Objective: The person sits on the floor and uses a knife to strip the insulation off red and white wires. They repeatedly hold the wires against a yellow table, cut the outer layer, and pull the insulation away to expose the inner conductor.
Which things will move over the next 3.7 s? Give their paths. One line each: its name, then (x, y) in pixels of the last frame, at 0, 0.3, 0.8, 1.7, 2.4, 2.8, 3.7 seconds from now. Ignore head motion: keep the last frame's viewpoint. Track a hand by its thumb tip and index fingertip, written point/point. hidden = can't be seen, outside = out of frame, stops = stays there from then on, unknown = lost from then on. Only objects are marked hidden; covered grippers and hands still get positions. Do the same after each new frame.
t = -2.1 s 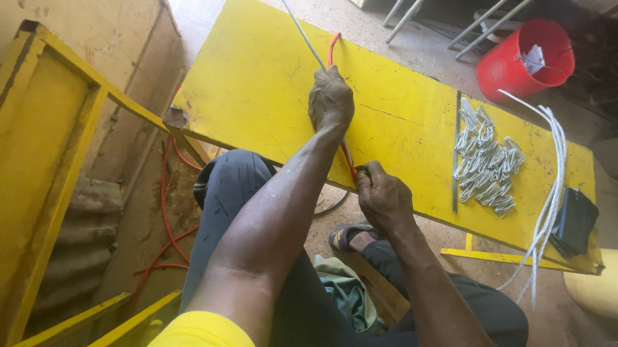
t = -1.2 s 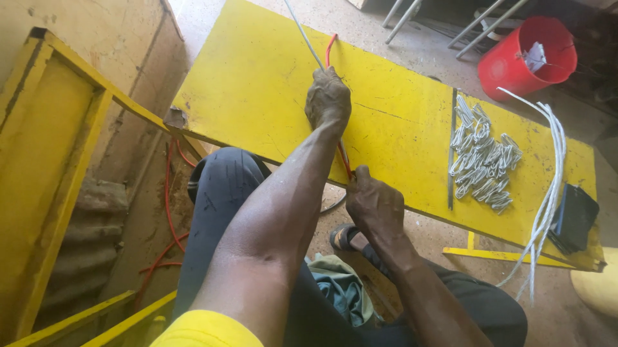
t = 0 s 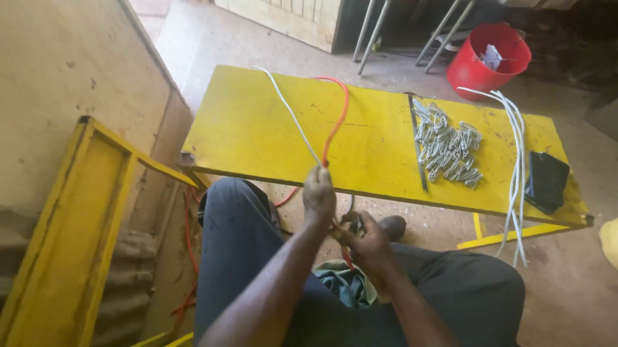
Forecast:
bare silver wire: (302, 135) (320, 144) (329, 147) (407, 122) (497, 157) (478, 152) (478, 152)
red insulation sleeve: (326, 159) (344, 172) (321, 180) (319, 244) (368, 220) (372, 206) (29, 214)
small knife: (346, 227) (360, 229) hidden hidden (500, 209) (480, 209) (421, 207)
left hand: (320, 167)/(328, 164) (339, 201)/(349, 201) (316, 215)/(316, 217) (312, 237)/(306, 245) (356, 230)/(352, 242) (361, 217)/(360, 225) (24, 232)/(71, 212)
right hand: (337, 227)/(343, 221) (346, 227)/(344, 231) (336, 221)/(327, 222) (458, 168)/(439, 173) (498, 200)/(490, 209) (514, 204)/(502, 212) (412, 194)/(410, 190)

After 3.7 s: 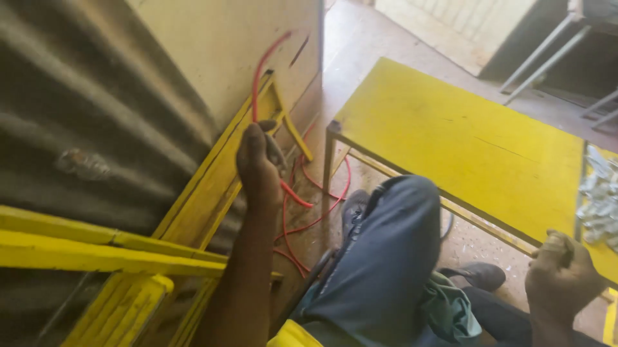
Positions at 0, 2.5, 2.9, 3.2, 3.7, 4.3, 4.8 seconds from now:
red insulated wire: hidden (303, 202) (301, 229) (237, 204) (293, 203) outside (554, 222)
small knife: (564, 255) (465, 178) (469, 182) hidden hidden hidden hidden
left hand: (251, 128)/(274, 127) (318, 194)/(315, 190) (323, 219)/(324, 221) (331, 191)/(333, 187) unknown
right hand: (558, 237)/(555, 233) (464, 161)/(465, 176) (460, 175)/(465, 183) (459, 188)/(464, 191) (457, 188)/(449, 187) (535, 235)/(516, 231) (564, 273)/(552, 283)

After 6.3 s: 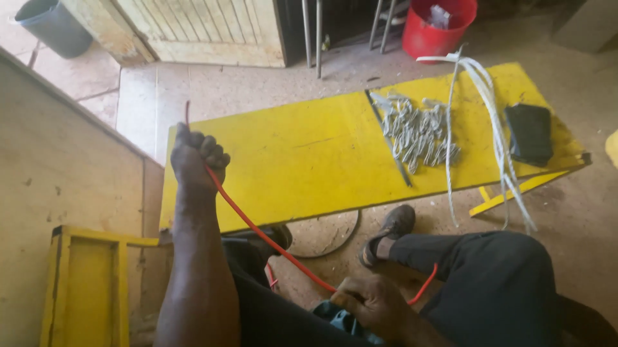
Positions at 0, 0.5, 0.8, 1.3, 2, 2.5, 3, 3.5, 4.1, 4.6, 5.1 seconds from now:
red insulated wire: (285, 254) (309, 221) (318, 211) (363, 227) (341, 237) (343, 234) (359, 242) (363, 229) (372, 230) (365, 220) (365, 212)
small knife: (344, 299) (359, 265) (358, 263) (355, 260) (350, 255) (352, 253) (367, 231) (409, 202) (398, 197) (370, 180) (367, 173)
left hand: (176, 125)/(191, 150) (172, 136)/(207, 148) (210, 140)/(233, 143) (356, 177)/(362, 177) (318, 152)/(325, 171) (327, 154)/(331, 164) (354, 183)/(361, 189) (363, 210)/(377, 227) (370, 216)/(382, 242) (364, 212)/(374, 226) (359, 205)/(376, 224)
right hand: (333, 293)/(342, 306) (354, 257)/(348, 258) (366, 244)/(365, 247) (374, 223)/(368, 218) (341, 246)/(341, 262) (343, 244)/(343, 263) (363, 224)/(358, 231) (415, 200)/(400, 207) (397, 198)/(391, 210) (372, 178)/(369, 182) (368, 174)/(367, 182)

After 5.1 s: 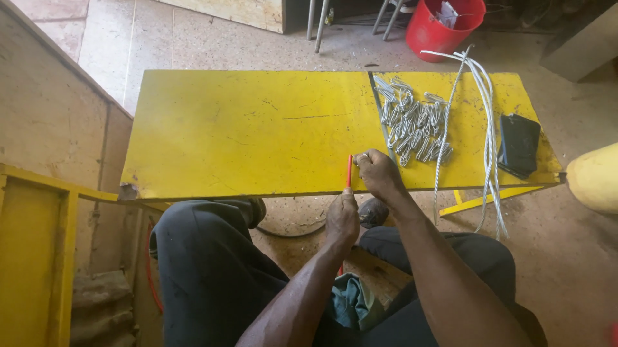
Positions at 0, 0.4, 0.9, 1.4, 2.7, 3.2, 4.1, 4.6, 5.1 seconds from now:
right hand: (358, 159)/(355, 167) (360, 158)/(356, 167) (357, 159)/(354, 165) (354, 160)/(353, 166) (353, 162)/(351, 164) (352, 159)/(350, 166) (350, 163)/(349, 169) stops

